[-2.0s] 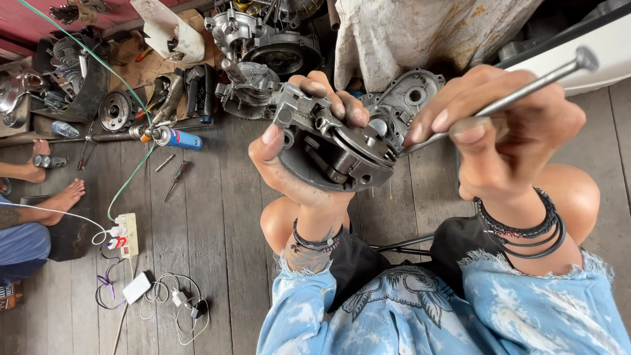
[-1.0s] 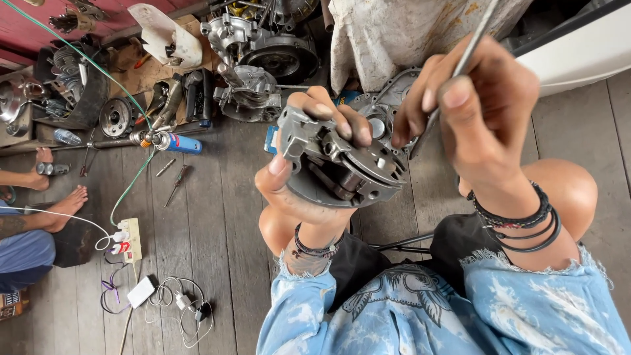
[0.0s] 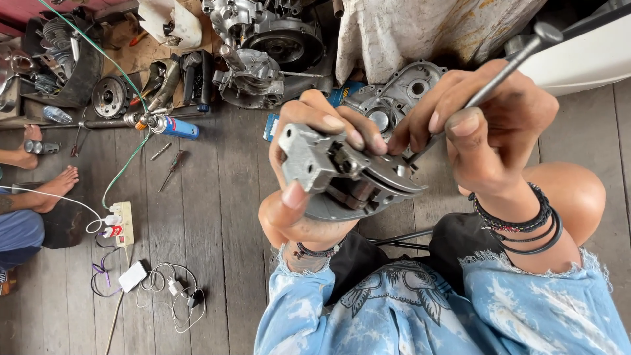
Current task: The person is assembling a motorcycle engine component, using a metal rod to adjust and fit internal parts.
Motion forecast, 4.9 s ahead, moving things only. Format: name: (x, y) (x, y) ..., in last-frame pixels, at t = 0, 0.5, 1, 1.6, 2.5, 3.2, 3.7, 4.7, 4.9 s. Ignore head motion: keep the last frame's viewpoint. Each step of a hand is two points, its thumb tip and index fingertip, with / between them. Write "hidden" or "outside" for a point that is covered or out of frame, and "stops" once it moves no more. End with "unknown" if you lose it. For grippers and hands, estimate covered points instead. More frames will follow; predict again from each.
grey metal gear selector housing with round disc: (347, 176) (334, 169) (337, 168) (328, 154) (296, 145) (301, 142) (313, 160) (330, 173) (335, 168)
long steel nail-like rod: (477, 99) (493, 124) (486, 115) (476, 132) (486, 210) (470, 234) (448, 234) (449, 250) (446, 243)
left hand: (302, 189)/(338, 134) (279, 179)/(317, 131) (300, 172)/(335, 125) (277, 153)/(320, 111) (233, 146)/(267, 107) (236, 144)/(268, 98) (256, 185)/(274, 125) (283, 207)/(305, 141) (290, 200)/(307, 136)
right hand: (465, 111)/(446, 119) (467, 138)/(442, 131) (462, 128)/(446, 136) (439, 142)/(433, 136) (470, 212)/(464, 193) (446, 228)/(438, 210) (424, 225)/(424, 204) (413, 239)/(425, 211) (413, 240)/(425, 203)

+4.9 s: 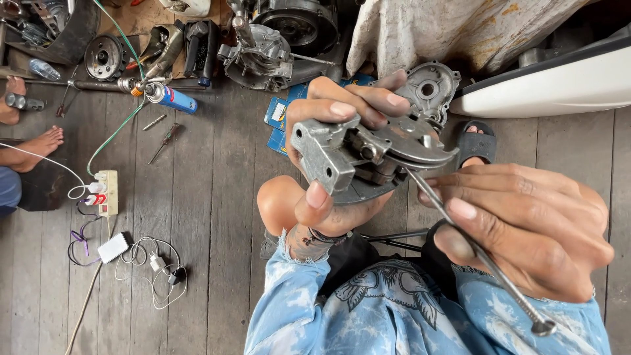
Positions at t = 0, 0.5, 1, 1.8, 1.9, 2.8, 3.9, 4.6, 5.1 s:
grey metal gear selector housing with round disc: (370, 156) (351, 152) (341, 151) (339, 149) (337, 149) (344, 132) (329, 145) (310, 138) (347, 162)
long steel nail-like rod: (473, 247) (486, 246) (503, 248) (489, 214) (482, 208) (462, 221) (483, 187) (479, 232) (517, 202)
left hand: (316, 185)/(344, 119) (300, 180)/(313, 102) (278, 179)/(302, 108) (259, 167)/(308, 105) (253, 167)/(307, 104) (266, 114)/(315, 76) (253, 160)/(295, 99) (238, 140)/(281, 87) (284, 185)/(316, 122)
right hand: (437, 240)/(456, 203) (452, 233)/(447, 206) (474, 237)/(464, 210) (460, 208)/(438, 179) (462, 202)/(431, 179) (436, 209)/(417, 182) (506, 191)/(453, 176) (468, 229)/(471, 224) (531, 198)/(485, 177)

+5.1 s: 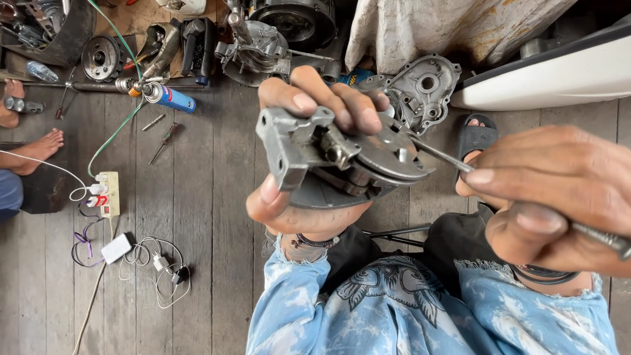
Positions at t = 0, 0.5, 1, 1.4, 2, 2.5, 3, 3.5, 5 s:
grey metal gear selector housing with round disc: (340, 156) (353, 130) (342, 137) (348, 155) (354, 142) (355, 125) (286, 136) (290, 142) (325, 234)
long steel nail-like rod: (518, 194) (489, 180) (582, 180) (546, 162) (538, 188) (567, 150) (487, 194) (468, 219) (468, 242)
left hand: (275, 181)/(307, 115) (289, 127)/(332, 80) (289, 150)/(323, 99) (281, 157)/(335, 109) (299, 130)/(354, 93) (297, 129)/(336, 80) (216, 121)/(249, 81) (218, 126)/(251, 86) (264, 325)/(277, 250)
right hand: (533, 189)/(485, 169) (497, 196)/(452, 164) outside/(534, 175) (628, 173)/(510, 164) (567, 220)/(493, 177) outside/(567, 149) (450, 190)/(478, 185) (440, 215)/(456, 212) (444, 256)/(443, 217)

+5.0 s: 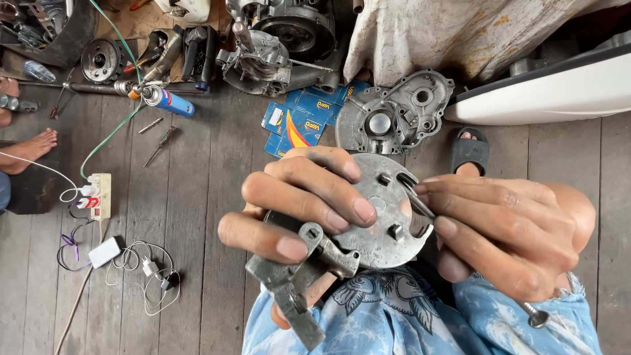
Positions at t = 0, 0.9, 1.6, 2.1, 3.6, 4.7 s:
grey metal gear selector housing with round disc: (337, 237) (287, 222) (330, 224) (369, 224) (295, 162) (361, 89)
long steel nail-like rod: (468, 248) (565, 213) (515, 226) (534, 178) (438, 203) (489, 86)
left hand: (277, 323)/(292, 250) (282, 270)/(239, 233) (290, 281)/(322, 214) (356, 258)/(392, 188) (232, 151)/(291, 119) (323, 64)/(342, 17)
right hand: (445, 262)/(444, 225) (510, 186)/(467, 195) (475, 230)/(459, 197) (528, 165)/(490, 174) (434, 206)/(402, 193) (496, 73)/(454, 92)

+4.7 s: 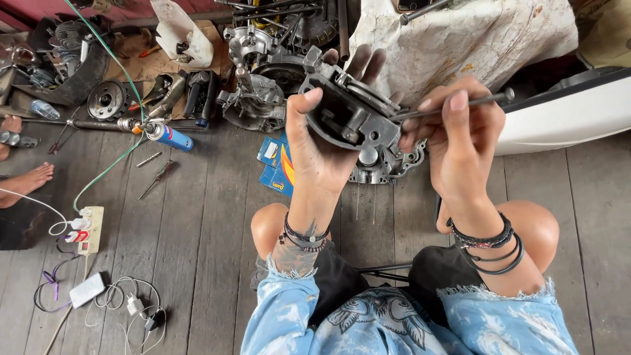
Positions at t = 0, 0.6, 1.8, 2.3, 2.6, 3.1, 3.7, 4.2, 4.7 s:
grey metal gear selector housing with round disc: (350, 110) (324, 120) (323, 157) (336, 180) (355, 180) (354, 153) (350, 142) (337, 137) (351, 158)
long steel nail-like rod: (452, 106) (432, 120) (451, 209) (432, 233) (452, 152) (442, 176) (418, 120) (438, 112) (423, 129)
left hand: (319, 90)/(334, 55) (284, 97)/(309, 70) (268, 151)/(301, 137) (262, 182)/(311, 170) (288, 173)/(351, 163) (321, 157)/(349, 128) (319, 122)/(350, 104) (299, 116)/(327, 99) (321, 145)/(354, 128)
right hand: (455, 96)/(426, 113) (443, 111)/(418, 117) (475, 214)/(438, 206) (437, 225)/(414, 216) (464, 125)/(449, 178) (463, 165)/(423, 174) (422, 84)/(413, 126) (461, 64)/(440, 105) (431, 94)/(415, 145)

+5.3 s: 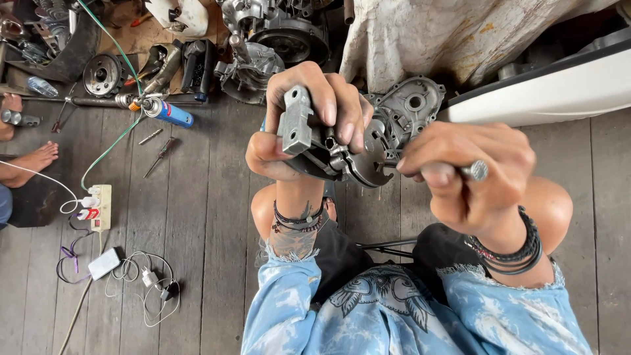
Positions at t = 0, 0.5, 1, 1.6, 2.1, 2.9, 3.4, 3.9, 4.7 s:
grey metal gear selector housing with round disc: (333, 146) (340, 162) (318, 176) (308, 179) (304, 180) (309, 171) (299, 173) (303, 180) (298, 182)
long steel nail-like rod: (430, 168) (430, 121) (438, 152) (459, 142) (453, 184) (425, 157) (450, 140) (433, 192) (419, 230)
left hand: (286, 141)/(327, 121) (280, 161)/(337, 149) (238, 181)/(314, 175) (219, 184)/(285, 185) (215, 189)/(281, 185) (220, 179)/(281, 169) (209, 187)/(268, 177) (214, 212)/(276, 188) (213, 226)/(260, 193)
right hand: (442, 170)/(408, 169) (440, 84)/(413, 145) (463, 142)/(417, 154) (498, 110)/(465, 161) (497, 183)/(462, 185) (447, 134)/(406, 166) (491, 106)/(438, 152) (457, 197)/(406, 190) (440, 251)/(404, 223)

